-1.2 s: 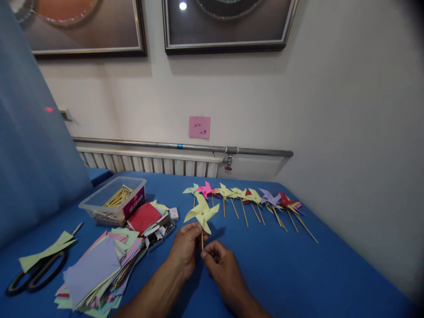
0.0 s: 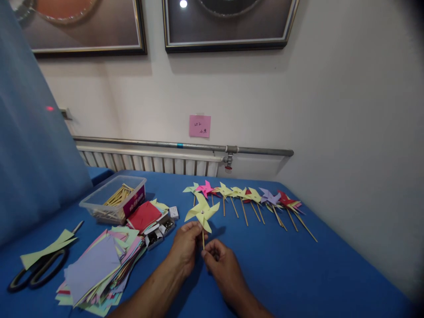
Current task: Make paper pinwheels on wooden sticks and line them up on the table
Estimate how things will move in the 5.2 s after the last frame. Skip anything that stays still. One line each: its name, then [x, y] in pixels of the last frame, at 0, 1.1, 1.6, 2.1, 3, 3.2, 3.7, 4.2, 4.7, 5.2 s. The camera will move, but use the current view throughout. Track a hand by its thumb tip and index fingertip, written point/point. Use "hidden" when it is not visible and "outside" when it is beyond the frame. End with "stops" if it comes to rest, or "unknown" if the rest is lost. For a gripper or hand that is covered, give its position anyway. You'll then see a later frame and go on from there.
yellow paper pinwheel on a wooden stick: [202, 215] [203, 215] [207, 212] [213, 209] [212, 211] [222, 203] [255, 194] [259, 192] [254, 195] [255, 195]
left hand: [205, 225]/[203, 228] [207, 225]/[204, 229] [212, 229]/[206, 234] [215, 232]/[209, 238] [216, 237]/[210, 246] [216, 238]/[210, 247] [216, 246]/[216, 255] [217, 250]/[216, 259] stops
right hand: [202, 251]/[204, 255] [202, 251]/[204, 255] [204, 249]/[207, 252] [212, 242]/[213, 246] [211, 245]/[212, 248] [223, 233]/[223, 234] [256, 218]/[253, 217] [262, 214]/[260, 215] stops

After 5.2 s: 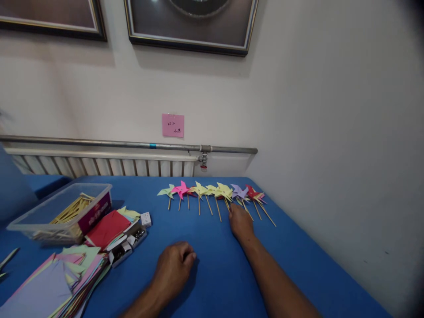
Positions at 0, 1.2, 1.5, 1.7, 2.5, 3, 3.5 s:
red paper square: [107, 228] [107, 228] [107, 228] [107, 228] [115, 224] [111, 224] [114, 222]
left hand: [191, 252]/[191, 262] [192, 253]/[193, 262] [191, 254]/[193, 263] [191, 252]/[193, 261] [109, 225]/[110, 228] [112, 237]/[110, 239] [109, 236]/[110, 234]
right hand: [232, 211]/[229, 210] [230, 211]/[230, 210] [228, 207]/[228, 210] [214, 209]/[215, 217] [166, 260]/[178, 280] stops

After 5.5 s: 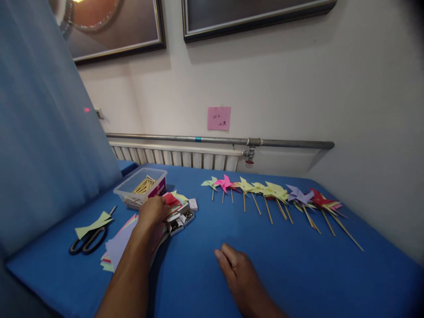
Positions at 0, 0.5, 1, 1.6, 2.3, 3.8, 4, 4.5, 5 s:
red paper square: [169, 200] [165, 191] [168, 185] [163, 183] [164, 185] [234, 235] stops
left hand: [170, 203]/[165, 211] [157, 195]/[160, 196] [157, 188]/[159, 189] [155, 188]/[158, 191] [156, 188]/[160, 188] [232, 224]/[220, 230] [231, 220]/[218, 229] [229, 219]/[218, 227] [232, 223]/[220, 228]
right hand: [214, 248]/[225, 269] [214, 248]/[225, 268] [217, 245]/[228, 264] [217, 245]/[228, 264] [216, 245]/[227, 263] [239, 223]/[235, 220] [240, 222]/[235, 223] [238, 225]/[231, 225] [236, 226]/[233, 222]

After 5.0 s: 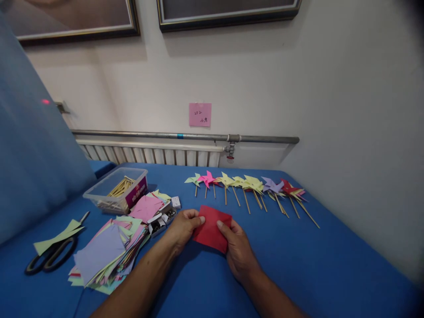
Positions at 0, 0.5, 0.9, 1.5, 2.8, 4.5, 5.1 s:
left hand: [212, 217]/[201, 223] [211, 216]/[202, 219] [210, 215]/[202, 218] [208, 215]/[202, 218] [212, 217]/[202, 221] [202, 217]/[208, 217] [205, 218]/[211, 223]

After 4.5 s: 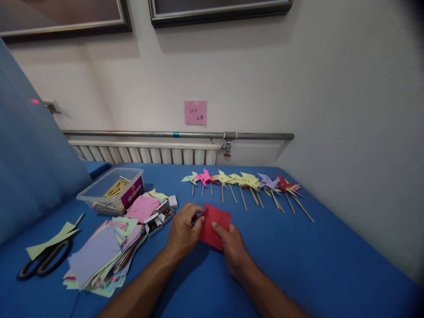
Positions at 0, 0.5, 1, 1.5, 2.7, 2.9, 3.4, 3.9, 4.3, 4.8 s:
left hand: [199, 215]/[204, 215] [201, 216]/[208, 221] [202, 217]/[206, 224] [201, 219]/[205, 224] [201, 216]/[203, 220] [203, 208]/[198, 221] [210, 220]/[202, 223] [209, 222]/[202, 224] [209, 222]/[202, 224] [206, 211]/[197, 223]

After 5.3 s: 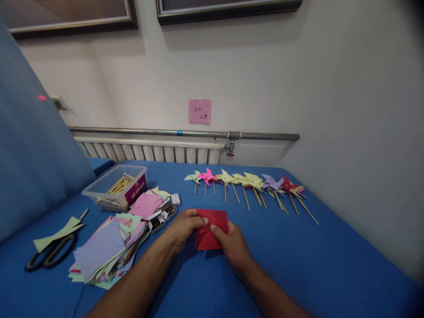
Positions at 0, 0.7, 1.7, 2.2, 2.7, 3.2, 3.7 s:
red paper square: [211, 229] [209, 232] [215, 220] [216, 221] [218, 222] [215, 224] [214, 222]
left hand: [213, 221]/[207, 224] [208, 228]/[207, 228] [216, 218]/[212, 217] [220, 221]/[214, 218] [212, 215]/[206, 219] [213, 226]/[210, 229] [213, 223]/[209, 227]

